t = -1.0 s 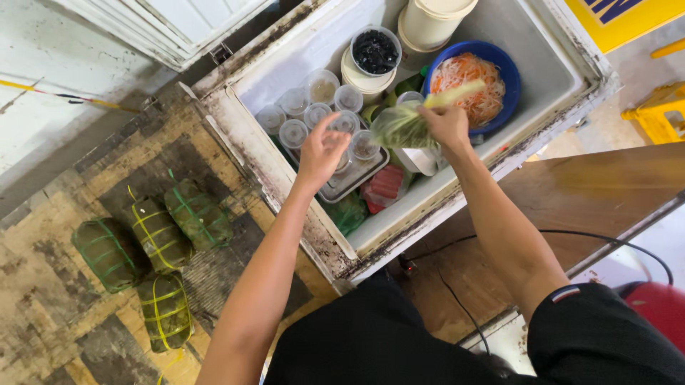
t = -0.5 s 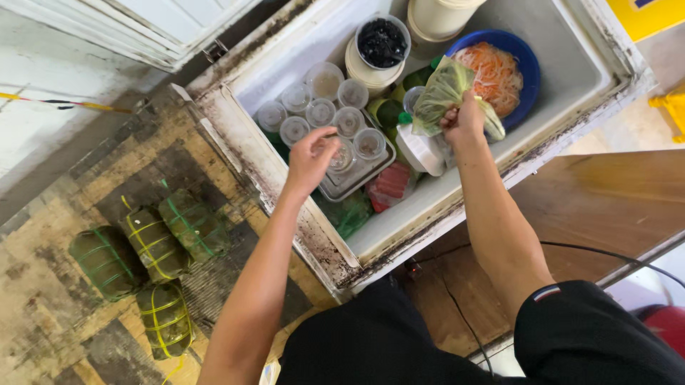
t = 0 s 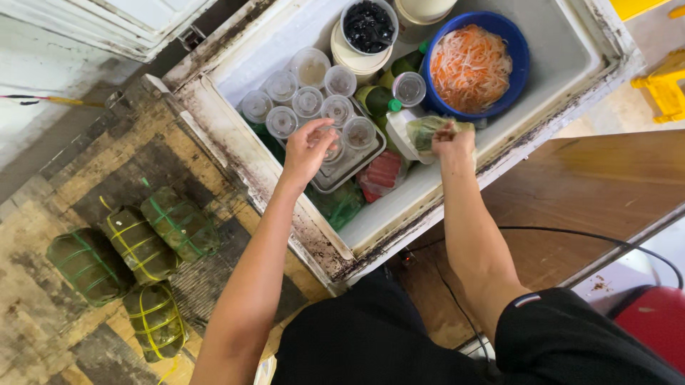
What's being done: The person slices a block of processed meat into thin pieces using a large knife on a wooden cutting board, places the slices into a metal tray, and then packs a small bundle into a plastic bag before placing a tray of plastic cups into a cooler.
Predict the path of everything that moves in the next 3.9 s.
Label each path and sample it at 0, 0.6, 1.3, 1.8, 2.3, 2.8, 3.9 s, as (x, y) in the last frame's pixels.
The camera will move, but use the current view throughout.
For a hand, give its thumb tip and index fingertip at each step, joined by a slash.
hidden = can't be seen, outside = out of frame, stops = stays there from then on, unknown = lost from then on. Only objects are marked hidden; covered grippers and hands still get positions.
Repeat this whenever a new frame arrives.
yellow plastic bag of greens: (426, 135) (427, 125) (446, 113) stops
metal tray of lidded plastic cups: (319, 123) (319, 123) (319, 123) (341, 78) (349, 74) (346, 88) (321, 85)
left hand: (332, 132)/(332, 122) (297, 127)/(305, 125) (323, 112)/(330, 116) (308, 132)/(310, 142) (297, 135)/(305, 145) (294, 134)/(302, 147) (271, 122)/(281, 139)
right hand: (467, 125)/(455, 121) (470, 106)/(460, 112) (391, 116)/(382, 120) (381, 129)/(392, 115) (387, 141)/(403, 134) (385, 161)/(395, 161) (381, 86)/(378, 96)

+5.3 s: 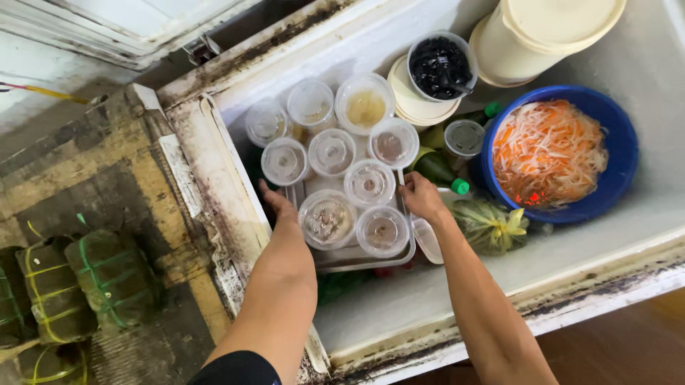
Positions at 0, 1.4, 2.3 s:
metal tray of lidded plastic cups: (337, 184) (683, 219) (262, 194)
left hand: (258, 184)/(257, 178) (425, 152)/(448, 156) (147, 195)/(196, 188)
right hand: (400, 186)/(403, 180) outside (341, 200)/(349, 196)

